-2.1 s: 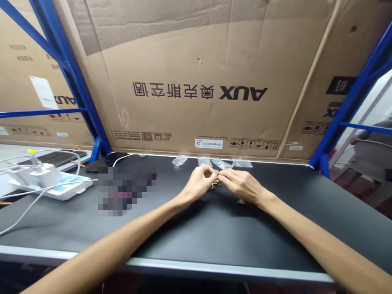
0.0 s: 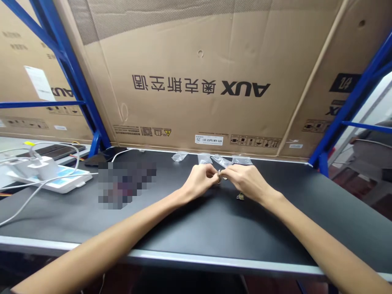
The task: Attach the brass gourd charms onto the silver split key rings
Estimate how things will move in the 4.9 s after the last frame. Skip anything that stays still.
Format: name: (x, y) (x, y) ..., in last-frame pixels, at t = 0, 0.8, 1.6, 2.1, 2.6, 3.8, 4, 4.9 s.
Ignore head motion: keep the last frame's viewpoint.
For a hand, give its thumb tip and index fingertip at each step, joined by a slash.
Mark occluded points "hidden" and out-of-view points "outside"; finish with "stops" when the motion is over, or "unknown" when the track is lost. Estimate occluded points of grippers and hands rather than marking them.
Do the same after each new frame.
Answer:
brass gourd charm: (240, 197) (236, 195) (230, 185) (236, 192) (229, 190) (224, 181) hidden hidden
left hand: (218, 177)/(220, 180) (216, 175)/(219, 176) (217, 177)/(219, 177) (216, 177)/(219, 177) (217, 177)/(219, 177) (222, 172)/(222, 176) (217, 170)/(220, 173) (217, 167)/(215, 175)
right hand: (226, 174)/(221, 175) (239, 185)/(241, 191) (234, 182)/(234, 184) (237, 189)/(237, 193) (233, 183)/(234, 188) (226, 172)/(224, 174) (223, 174)/(222, 175) (223, 174)/(222, 175)

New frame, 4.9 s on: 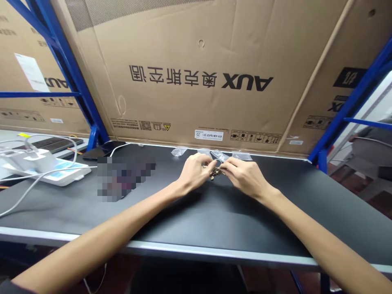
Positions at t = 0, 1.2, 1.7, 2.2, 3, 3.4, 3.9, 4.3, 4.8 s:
bunch of key rings with brass charms: (215, 172) (218, 180) (214, 179) (214, 179) (215, 180) (216, 180) (217, 178) (217, 175) (216, 170)
left hand: (217, 161)/(215, 170) (209, 170)/(211, 171) (190, 160)/(186, 168) (190, 161)/(186, 168) (191, 162)/(186, 169) (192, 159)/(188, 167) (197, 157)/(196, 161) (219, 166)/(219, 169) (218, 160)/(217, 165)
right hand: (223, 169)/(222, 170) (226, 176)/(220, 176) (244, 162)/(248, 172) (243, 163)/(246, 173) (229, 175)/(228, 180) (229, 170)/(229, 174) (227, 173)/(228, 175) (224, 166)/(224, 170) (219, 169)/(215, 164)

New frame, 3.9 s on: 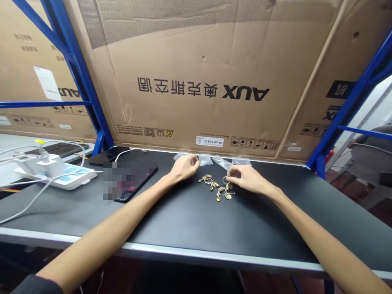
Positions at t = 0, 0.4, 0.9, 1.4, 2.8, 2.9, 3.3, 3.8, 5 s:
bunch of key rings with brass charms: (217, 184) (218, 180) (217, 175) (218, 175) (217, 177) stops
left hand: (199, 162)/(198, 167) (220, 171)/(220, 175) (219, 166)/(218, 170) (221, 166)/(219, 173) (223, 168)/(222, 172) (223, 168)/(222, 173) (223, 169)/(223, 175) (220, 173)/(217, 174) (220, 167)/(224, 167)
right hand: (228, 178)/(229, 180) (224, 172)/(225, 175) (220, 175)/(216, 170) (221, 172)/(216, 176) (222, 172)/(221, 180) (222, 173)/(221, 180) (222, 174)/(221, 180) (220, 173)/(224, 184) (218, 174)/(225, 184)

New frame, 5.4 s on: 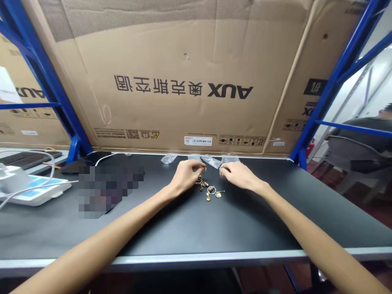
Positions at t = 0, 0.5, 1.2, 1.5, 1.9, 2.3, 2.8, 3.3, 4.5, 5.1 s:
bunch of key rings with brass charms: (202, 180) (203, 182) (201, 183) (203, 176) (203, 171) (202, 172) (202, 171) (202, 174) (207, 173) (205, 172)
left hand: (203, 168)/(207, 169) (201, 177)/(207, 178) (197, 178)/(201, 181) (203, 172)/(208, 175) (209, 164)/(210, 168) (206, 161)/(208, 163) (206, 163)/(209, 161) (206, 164)/(211, 165) (211, 167)/(210, 173) (209, 166)/(207, 172)
right hand: (222, 169)/(226, 177) (223, 174)/(224, 173) (214, 177)/(214, 182) (211, 174)/(208, 171) (206, 174)/(203, 174) (208, 171)/(205, 179) (208, 171)/(209, 179) (205, 175)/(201, 174) (209, 172)/(205, 174) (210, 172)/(206, 172)

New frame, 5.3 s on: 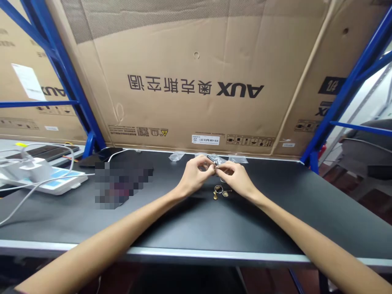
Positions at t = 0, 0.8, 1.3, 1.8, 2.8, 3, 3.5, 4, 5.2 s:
bunch of key rings with brass charms: (216, 170) (213, 166) (217, 168) (218, 171) (215, 172) (216, 172) (211, 177) (205, 177) (211, 171)
left hand: (215, 167)/(215, 170) (212, 163)/(214, 165) (215, 165)/(216, 167) (216, 167)/(218, 171) (214, 167)/(218, 166) (215, 169)/(221, 167) (212, 176)/(218, 176) (206, 177)/(206, 180) (213, 165)/(211, 169)
right hand: (215, 170)/(212, 172) (214, 169)/(212, 164) (216, 169)/(214, 176) (219, 169)/(217, 175) (213, 172)/(218, 182) (214, 173)/(220, 182) (225, 168)/(230, 177) (228, 178)/(231, 177) (213, 174)/(211, 174)

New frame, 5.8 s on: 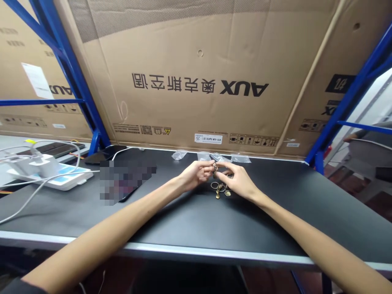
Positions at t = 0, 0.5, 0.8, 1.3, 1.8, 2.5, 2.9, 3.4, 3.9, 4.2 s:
bunch of key rings with brass charms: (216, 169) (219, 168) (219, 169) (219, 169) (219, 166) (219, 165) (219, 165) (219, 167) (220, 165) (218, 160)
left hand: (216, 163)/(215, 167) (222, 166)/(222, 169) (221, 165)/(221, 170) (221, 167)/(221, 171) (217, 169)/(216, 171) (216, 168)/(218, 170) (217, 167)/(219, 168) (219, 169)/(219, 171) (219, 167)/(220, 171) (216, 162)/(218, 162)
right hand: (217, 173)/(213, 166) (219, 170)/(216, 172) (219, 171)/(216, 174) (219, 170)/(216, 174) (218, 170)/(216, 177) (218, 172)/(215, 173) (217, 171)/(213, 167) (221, 169)/(219, 178) (220, 169)/(221, 179) (222, 166)/(217, 164)

